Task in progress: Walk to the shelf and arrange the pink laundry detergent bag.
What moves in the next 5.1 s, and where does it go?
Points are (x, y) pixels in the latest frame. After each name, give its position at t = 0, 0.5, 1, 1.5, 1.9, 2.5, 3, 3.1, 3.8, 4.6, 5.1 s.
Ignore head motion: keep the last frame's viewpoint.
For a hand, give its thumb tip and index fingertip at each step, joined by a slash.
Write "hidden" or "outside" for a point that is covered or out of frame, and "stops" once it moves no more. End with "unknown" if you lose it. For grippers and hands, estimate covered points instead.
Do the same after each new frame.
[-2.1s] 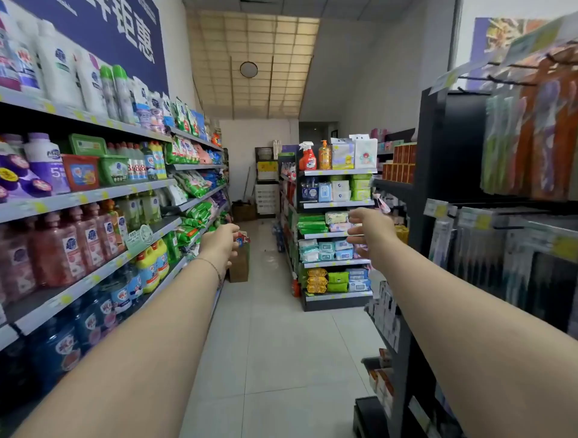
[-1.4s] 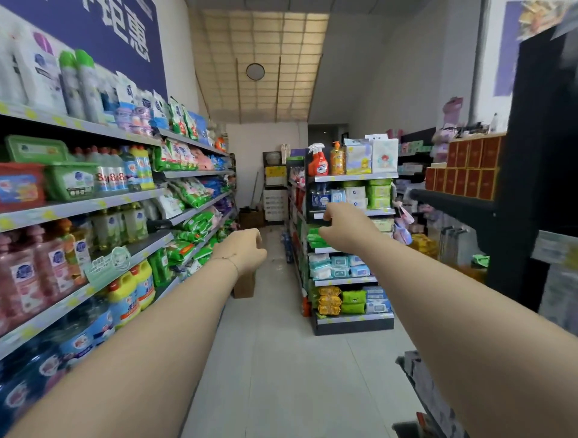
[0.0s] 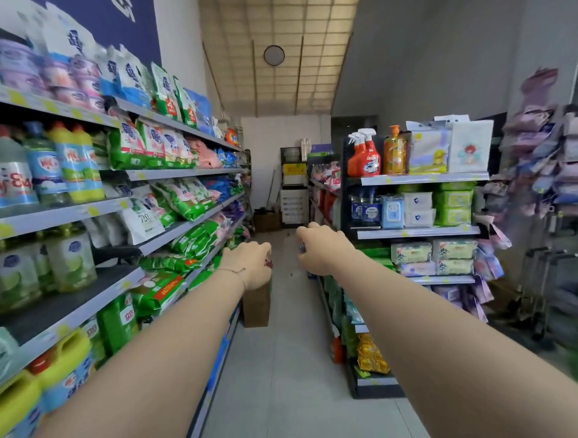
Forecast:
left hand: (267, 263)/(269, 254) (279, 237)/(280, 231) (283, 216)/(282, 211) (270, 210)/(270, 205) (260, 199)/(260, 195) (271, 197)/(271, 194) (279, 193)/(280, 190) (280, 194)/(280, 190) (281, 188)/(282, 185) (283, 187)/(284, 185) (289, 184)/(289, 183)
right hand: (299, 253)/(300, 242) (296, 231)/(297, 224) (297, 208)/(298, 205) (280, 206)/(280, 201) (276, 199)/(278, 196) (284, 197)/(285, 196) (289, 194)/(290, 193) (289, 194)/(290, 193) (290, 187)/(291, 187) (292, 185)/(293, 185) (294, 184)/(294, 184)

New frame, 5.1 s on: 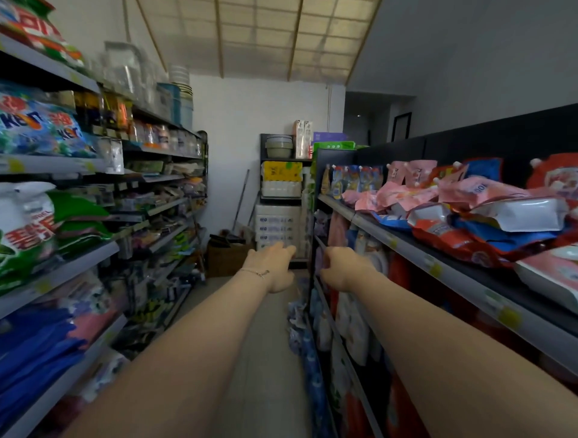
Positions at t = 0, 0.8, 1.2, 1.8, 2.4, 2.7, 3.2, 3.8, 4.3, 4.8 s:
pink detergent pouch: (361, 200) (361, 200) (361, 200) (361, 200) (354, 199) (355, 201) (358, 198) (359, 192) (355, 183) (349, 182)
left hand: (292, 270)/(292, 255) (293, 222)/(295, 216) (307, 218)/(309, 213) (332, 204)/(336, 201) (344, 202)/(347, 195) (347, 203)/(351, 195) (352, 201)/(355, 193) (350, 180)/(351, 186) (345, 179)/(349, 185) (347, 190)/(344, 183)
right hand: (322, 268)/(324, 265) (306, 224)/(309, 224) (318, 216)/(322, 215) (341, 202)/(343, 201) (340, 195)/(347, 190) (339, 202)/(346, 197) (342, 188)/(347, 190) (346, 177)/(346, 175) (352, 196)/(352, 187) (357, 193)/(361, 186)

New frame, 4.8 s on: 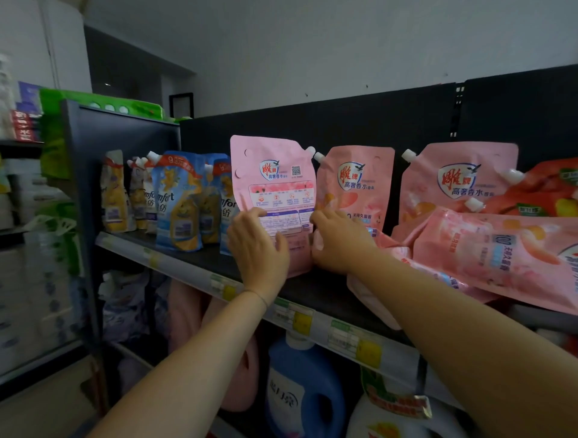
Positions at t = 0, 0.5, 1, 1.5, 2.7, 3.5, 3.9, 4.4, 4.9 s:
pink detergent pouch: (384, 242) (342, 254) (357, 242) (340, 236) (331, 202) stops
pink detergent pouch: (501, 255) (501, 255) (501, 255) (501, 255) (501, 255) (531, 257) (529, 261) (508, 182) (447, 177)
left hand: (276, 234)/(262, 213) (336, 270)/(341, 226) (347, 246)/(346, 224) (326, 239)/(319, 241) (323, 216)/(300, 206) (479, 267)/(437, 230) (538, 303)/(540, 248) (466, 198)/(477, 205) (429, 152)/(434, 182)
right hand: (312, 241)/(312, 217) (343, 232)/(343, 223) (362, 230)/(359, 225) (361, 220)/(351, 201) (331, 217)/(327, 206) (475, 224)/(463, 215) (533, 213)/(516, 203) (515, 245)/(487, 213) (427, 258)/(452, 195)

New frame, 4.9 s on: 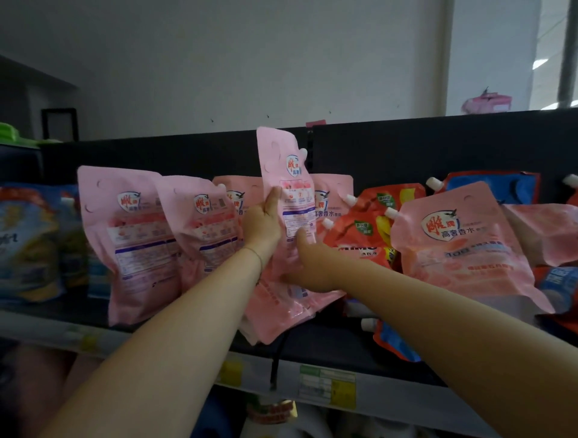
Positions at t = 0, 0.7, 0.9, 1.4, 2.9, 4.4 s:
pink detergent pouch: (291, 206) (242, 214) (234, 215) (243, 241) stops
pink detergent pouch: (284, 305) (284, 305) (284, 305) (301, 292) (291, 245) (288, 248)
red OMO detergent pouch: (359, 242) (359, 242) (359, 242) (359, 242) (359, 242) (342, 239)
left hand: (276, 185)/(286, 209) (248, 201)/(245, 203) (247, 228)/(231, 210) (320, 286)/(304, 264) (279, 243)/(272, 232) (329, 235)/(324, 231)
right hand: (281, 275)/(300, 219) (226, 265)/(256, 220) (228, 269)/(241, 227) (324, 253)/(329, 248) (292, 309)/(300, 274) (354, 286)/(337, 226)

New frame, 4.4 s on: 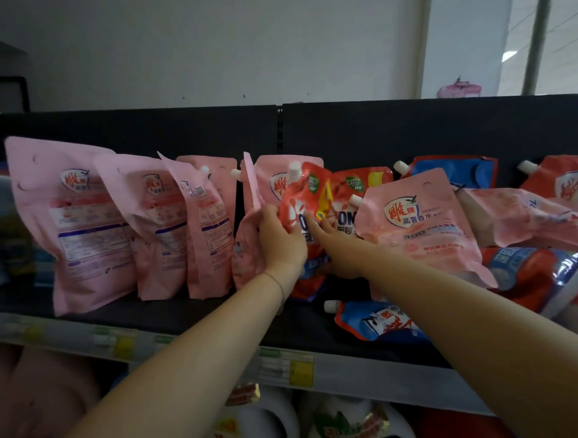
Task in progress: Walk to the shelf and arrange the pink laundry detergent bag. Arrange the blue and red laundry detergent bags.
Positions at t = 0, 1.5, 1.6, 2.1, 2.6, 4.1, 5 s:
pink detergent pouch: (417, 230) (392, 227) (381, 225) (356, 225) (351, 223) (349, 192) (349, 192)
blue detergent pouch with red trim: (384, 321) (384, 321) (384, 321) (384, 321) (384, 321) (438, 256) (381, 237)
left hand: (295, 218)/(289, 214) (368, 197)/(370, 202) (362, 192)/(365, 199) (348, 237)/(342, 235) (354, 237)/(347, 247) (412, 295)/(356, 244) (411, 271)/(339, 243)
right hand: (319, 268)/(304, 209) (395, 209)/(415, 189) (383, 211)/(401, 182) (371, 246)/(380, 204) (380, 253)/(372, 238) (428, 176)/(442, 196) (449, 151)/(441, 173)

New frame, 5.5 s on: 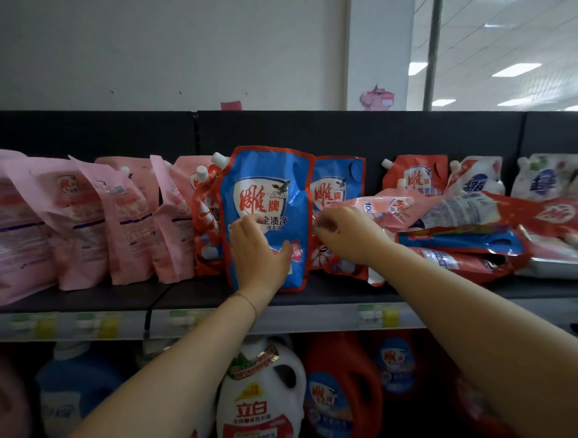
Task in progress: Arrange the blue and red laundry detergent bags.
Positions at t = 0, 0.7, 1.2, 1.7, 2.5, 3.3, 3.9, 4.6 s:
pink detergent pouch: (384, 212) (370, 212) (369, 213) (368, 212) (311, 200) (317, 188) (316, 185) (325, 183)
red and blue detergent pouch with yellow price strip: (348, 266) (348, 266) (348, 266) (348, 266) (348, 266) (347, 262) (357, 245) (361, 232)
left hand: (286, 242)/(261, 221) (361, 231)/(354, 221) (360, 230)/(364, 211) (365, 229)/(363, 211) (332, 212)/(304, 202) (335, 215)/(316, 198) (331, 209)/(318, 195) (355, 227)/(349, 199)
right hand: (319, 226)/(317, 227) (398, 221)/(406, 232) (414, 208)/(421, 217) (411, 220)/(417, 214) (350, 171)/(354, 189) (332, 239)/(339, 231) (352, 184)/(366, 193) (358, 186)/(367, 205)

